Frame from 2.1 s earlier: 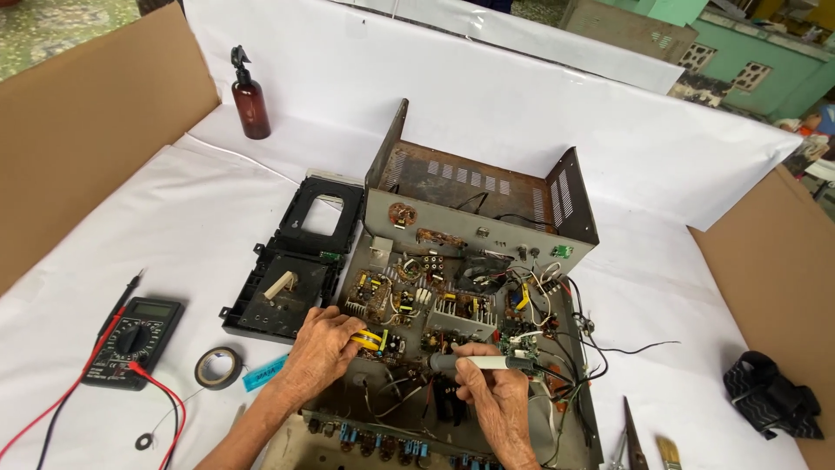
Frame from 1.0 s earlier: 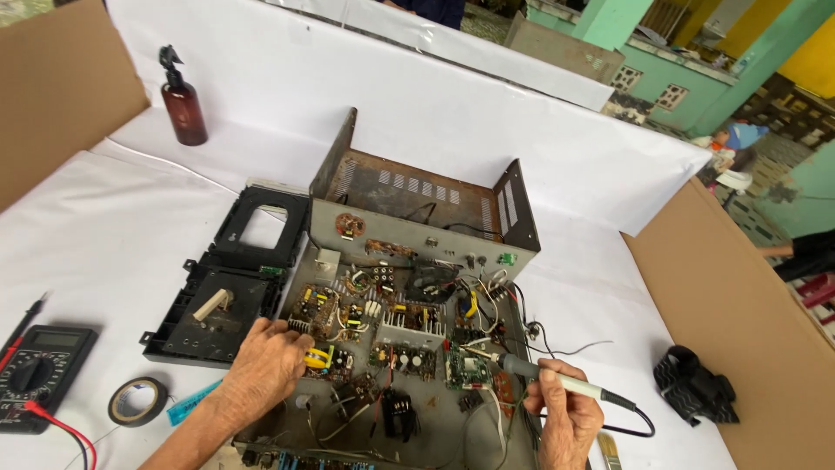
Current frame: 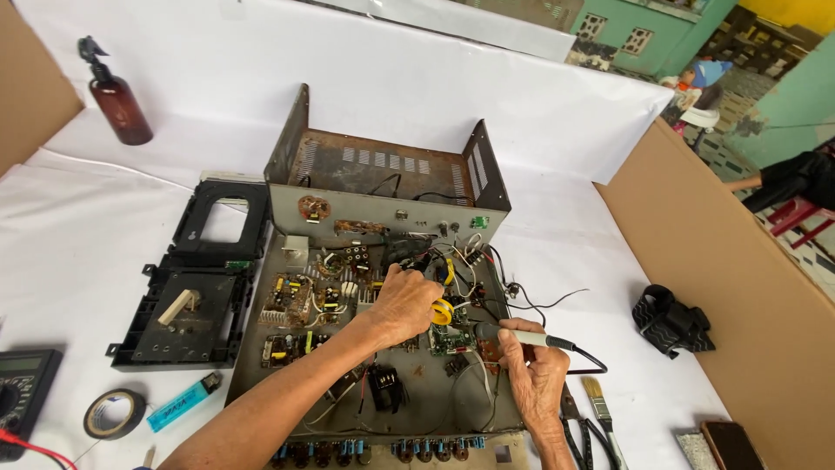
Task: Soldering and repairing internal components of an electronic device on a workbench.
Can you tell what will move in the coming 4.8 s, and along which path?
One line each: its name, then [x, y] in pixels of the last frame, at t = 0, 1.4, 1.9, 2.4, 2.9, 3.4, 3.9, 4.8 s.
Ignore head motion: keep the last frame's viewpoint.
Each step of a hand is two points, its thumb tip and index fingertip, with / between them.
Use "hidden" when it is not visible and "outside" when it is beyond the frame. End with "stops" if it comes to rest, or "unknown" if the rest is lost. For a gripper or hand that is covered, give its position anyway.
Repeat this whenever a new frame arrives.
soldering iron with gray and white handle: [504, 334] [511, 330] [510, 326] [511, 318] stops
left hand: [428, 311]/[427, 314] [434, 312]/[443, 305] [432, 315]/[441, 307] [434, 315]/[443, 306] [432, 317]/[440, 310] stops
right hand: [505, 333]/[522, 380] [516, 326]/[509, 320] [516, 320]/[505, 318] [517, 311]/[507, 311] [512, 303]/[504, 307] [509, 303]/[503, 308] [508, 303]/[507, 318] [515, 308]/[512, 311]

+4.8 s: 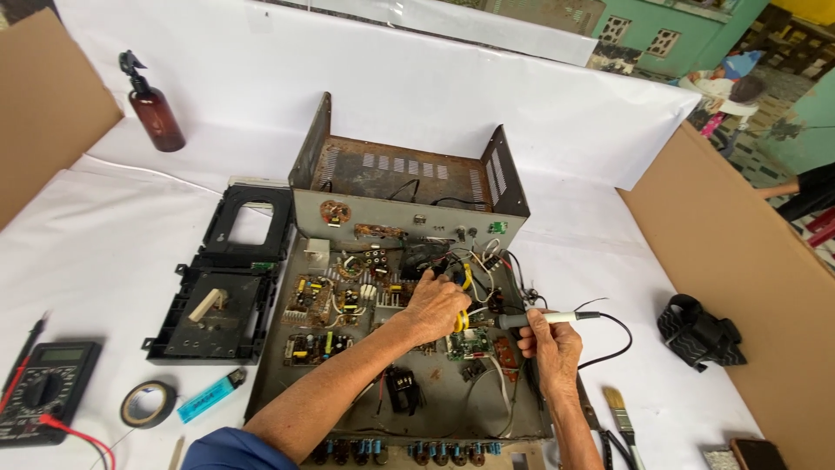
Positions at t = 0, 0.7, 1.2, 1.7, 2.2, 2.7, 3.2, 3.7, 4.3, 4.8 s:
soldering iron with gray and white handle: [528, 320] [523, 322] [518, 321] [523, 321] [520, 320] [512, 327] [504, 325] [507, 327] [512, 334] [505, 337]
right hand: [534, 312]/[530, 314] [527, 312]/[525, 313] [512, 314]/[519, 306] [518, 311]/[525, 306] [515, 310]/[521, 309] [509, 313]/[518, 309] [506, 315]/[509, 315] [509, 321]/[508, 329] [508, 328]/[511, 326] [505, 332]/[506, 341]

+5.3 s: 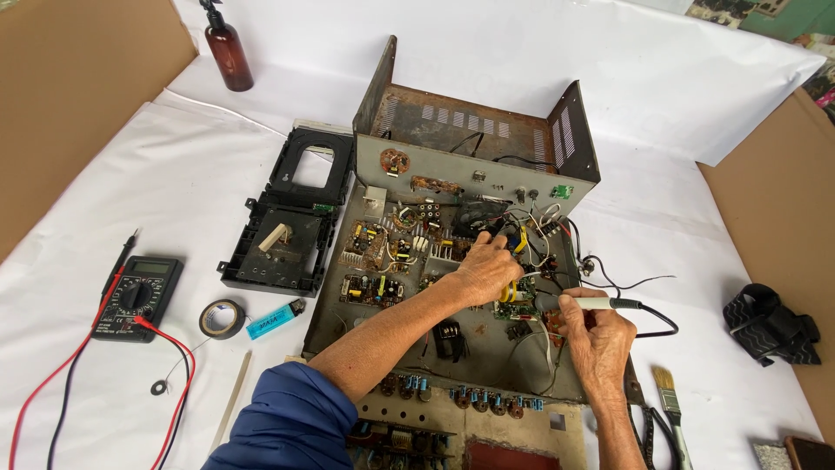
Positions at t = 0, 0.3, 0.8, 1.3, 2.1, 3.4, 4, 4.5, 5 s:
soldering iron with gray and white handle: [562, 303] [561, 303] [559, 311] [530, 358] [536, 356] [515, 361] [514, 360] [515, 359] [540, 354]
right hand: [565, 298]/[563, 301] [564, 299]/[562, 299] [564, 309]/[562, 311] [521, 364]/[527, 357] [529, 363]/[528, 351] [487, 398]/[507, 352] [481, 397]/[506, 352] [484, 396]/[508, 353] [540, 368]/[533, 341]

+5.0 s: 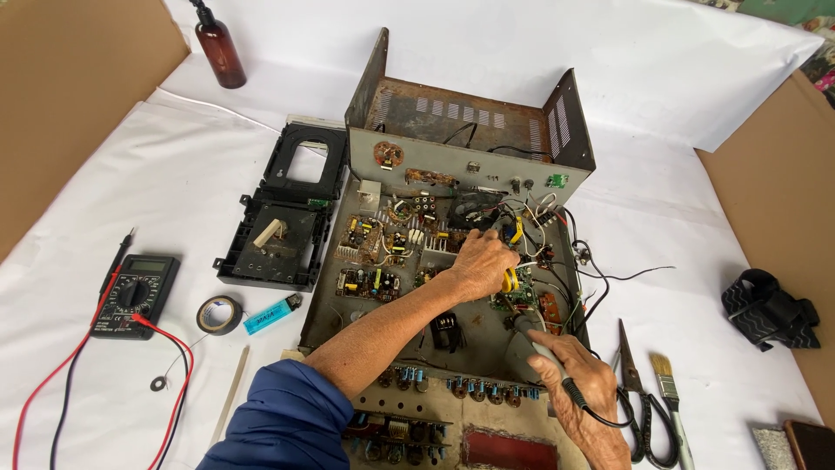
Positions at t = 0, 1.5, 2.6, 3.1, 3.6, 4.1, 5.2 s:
soldering iron with gray and white handle: [536, 343] [531, 340] [539, 337] [537, 335] [544, 334] [552, 337] [527, 338]
right hand: [535, 358]/[529, 331] [529, 351]/[528, 331] [537, 342]/[537, 326] [536, 339]/[537, 324] [535, 346]/[545, 324] [549, 340]/[558, 329] [519, 346]/[525, 329]

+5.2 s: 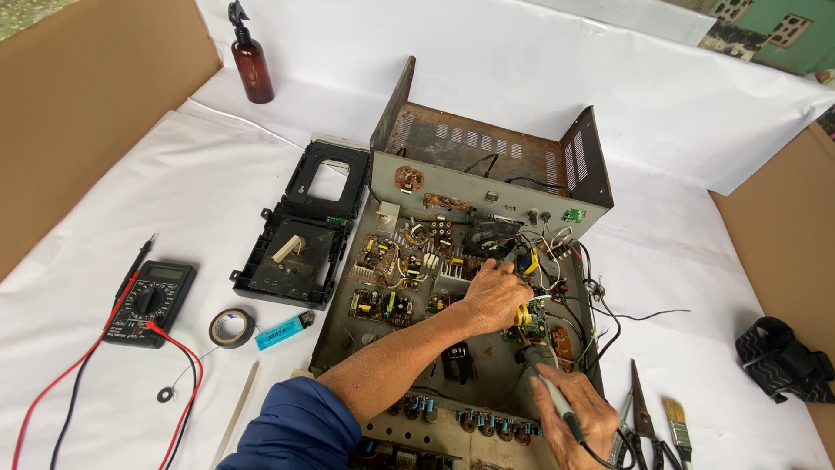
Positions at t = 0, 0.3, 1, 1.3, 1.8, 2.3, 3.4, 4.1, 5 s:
right hand: [532, 382]/[539, 365] [537, 386]/[537, 371] [551, 379]/[550, 371] [549, 381]/[548, 372] [545, 385]/[543, 375] [549, 381]/[544, 376] [529, 381]/[532, 370] [562, 382]/[544, 374] [549, 374]/[550, 363]

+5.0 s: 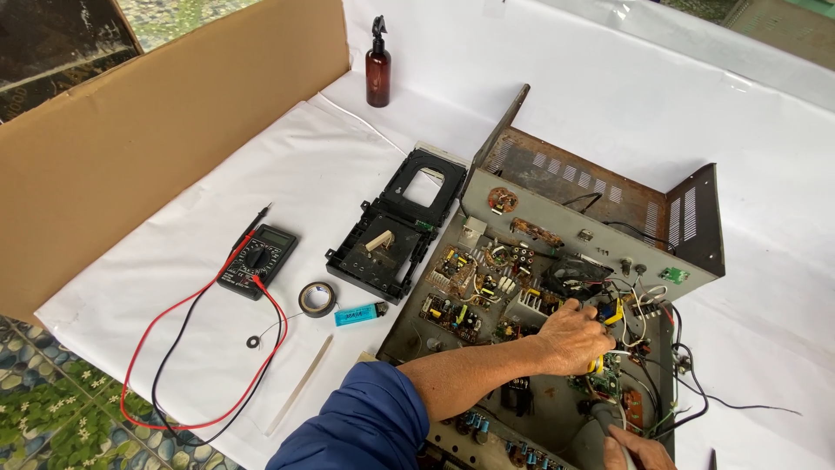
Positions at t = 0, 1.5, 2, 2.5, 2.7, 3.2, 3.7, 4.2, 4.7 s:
soldering iron with gray and white handle: [613, 432] [614, 434] [616, 439] [613, 445] [613, 434] [558, 344] [556, 342] [550, 350] [563, 362]
yellow solder wire spool: [596, 363] [595, 364] [614, 364] [606, 329] [561, 310] [509, 307] [503, 308] [507, 343] [509, 359]
left hand: [583, 355]/[593, 350] [584, 358]/[594, 348] [602, 361]/[613, 350] [599, 338]/[608, 326] [555, 325]/[562, 304] [506, 327]/[504, 312] [503, 325]/[493, 314] [499, 349]/[498, 350] [499, 366]/[510, 355]
right hand: [609, 434]/[612, 423] [609, 434]/[617, 428] [614, 442]/[618, 432] [637, 438]/[616, 420] [653, 426]/[619, 399] [540, 344]/[548, 322] [548, 334]/[547, 332] [526, 350]/[524, 344] [519, 372]/[522, 376]

